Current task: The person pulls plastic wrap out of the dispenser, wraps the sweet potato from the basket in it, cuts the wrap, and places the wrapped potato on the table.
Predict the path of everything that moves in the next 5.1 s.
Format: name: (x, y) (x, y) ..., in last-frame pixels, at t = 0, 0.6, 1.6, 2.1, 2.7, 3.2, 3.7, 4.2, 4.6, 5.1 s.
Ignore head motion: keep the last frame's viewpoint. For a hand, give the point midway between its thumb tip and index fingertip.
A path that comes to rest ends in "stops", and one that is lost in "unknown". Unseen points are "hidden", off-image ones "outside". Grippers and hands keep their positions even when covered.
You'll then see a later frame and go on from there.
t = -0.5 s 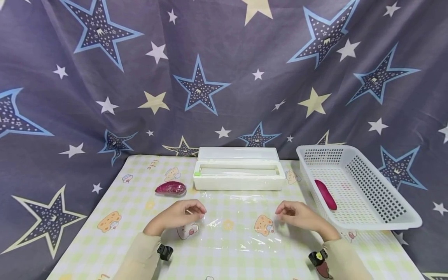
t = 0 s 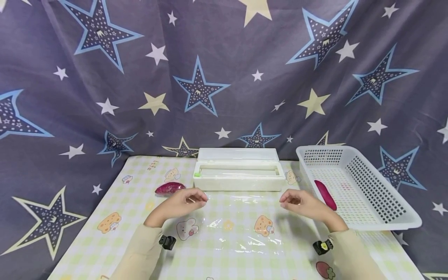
purple sweet potato: (326, 194) (326, 194) (326, 194) (326, 194) (326, 194) (326, 196) (327, 195) (327, 187) (326, 180) (318, 175)
left hand: (201, 201) (207, 196) (220, 191) (227, 190) (236, 189) (241, 190) (247, 190) (251, 189) (258, 188) (262, 185)
right hand: (275, 203) (293, 186) (313, 176) (314, 178) (315, 183) (316, 190) (318, 190) (319, 184) (317, 176) (309, 170)

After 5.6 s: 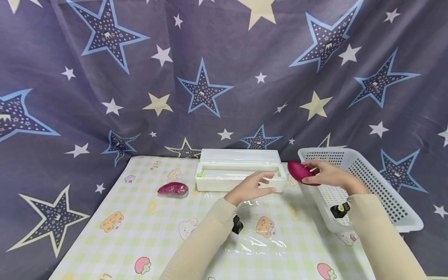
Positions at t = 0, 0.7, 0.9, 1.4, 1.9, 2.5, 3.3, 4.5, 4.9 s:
purple sweet potato: (303, 173) (282, 184) (278, 183) (270, 182) (261, 184) (253, 193) (246, 212) (242, 232) (241, 232)
left hand: (269, 180) (272, 179) (270, 180) (258, 179) (249, 180) (238, 189) (233, 208) (228, 229) (225, 229)
right hand: (295, 172) (276, 184) (274, 183) (275, 184) (267, 186) (259, 193) (252, 213) (246, 232) (248, 231)

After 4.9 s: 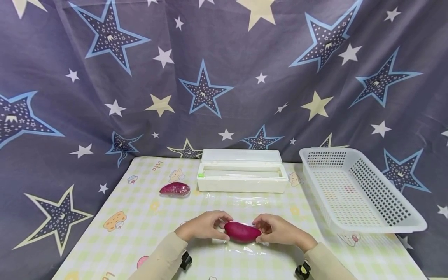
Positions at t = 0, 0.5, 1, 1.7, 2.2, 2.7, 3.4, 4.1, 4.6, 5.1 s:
purple sweet potato: (242, 232) (242, 231) (242, 231) (242, 231) (242, 231) (242, 231) (242, 221) stops
clear plastic wrap sheet: (243, 218) (243, 218) (243, 218) (241, 218) (242, 216) (242, 214) (242, 209) stops
left hand: (226, 228) (215, 230) (213, 247) (213, 242) (218, 231) (222, 222) (222, 213) (218, 203) (234, 214) (236, 219)
right hand: (249, 231) (260, 236) (262, 248) (262, 245) (257, 235) (256, 229) (255, 218) (254, 218) (255, 218) (259, 213)

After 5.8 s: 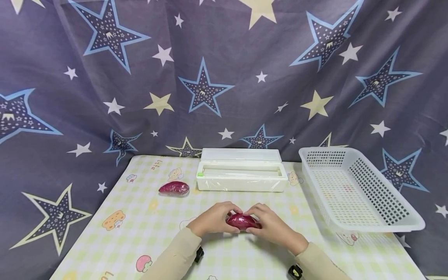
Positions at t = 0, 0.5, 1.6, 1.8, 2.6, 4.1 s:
purple sweet potato: (243, 222) (243, 221) (242, 212) (242, 211) (243, 207) (242, 199)
clear plastic wrap sheet: (244, 208) (243, 207) (242, 202) (242, 201) (243, 198) (242, 195)
left hand: (235, 222) (236, 219) (229, 211) (233, 209) (235, 205) (233, 194)
right hand: (240, 221) (240, 221) (240, 211) (241, 209) (242, 203) (239, 199)

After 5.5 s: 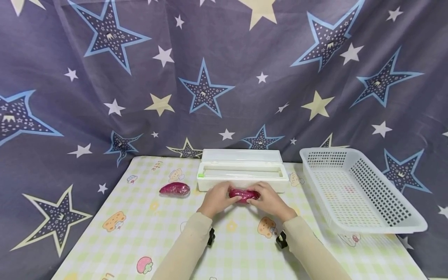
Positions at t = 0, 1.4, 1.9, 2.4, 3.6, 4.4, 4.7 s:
green slide cutter: (201, 175) (201, 175) (201, 175) (200, 176) (206, 176) (213, 176) (215, 176)
left hand: (232, 194) (226, 192) (212, 181) (200, 176) (203, 177) (207, 177) (207, 176)
right hand: (242, 194) (274, 175) stops

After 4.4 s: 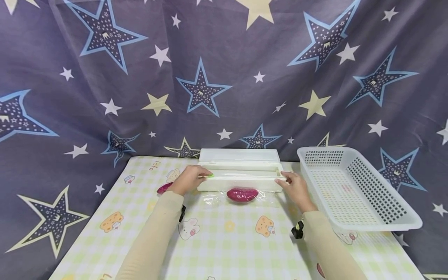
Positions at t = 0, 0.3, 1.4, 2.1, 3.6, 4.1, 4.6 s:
green slide cutter: (211, 176) (213, 175) (218, 176) (224, 176) (237, 176) (241, 176) (243, 176)
left hand: (204, 177) (205, 176) (212, 174) (219, 175) (232, 175) (235, 175) (237, 175)

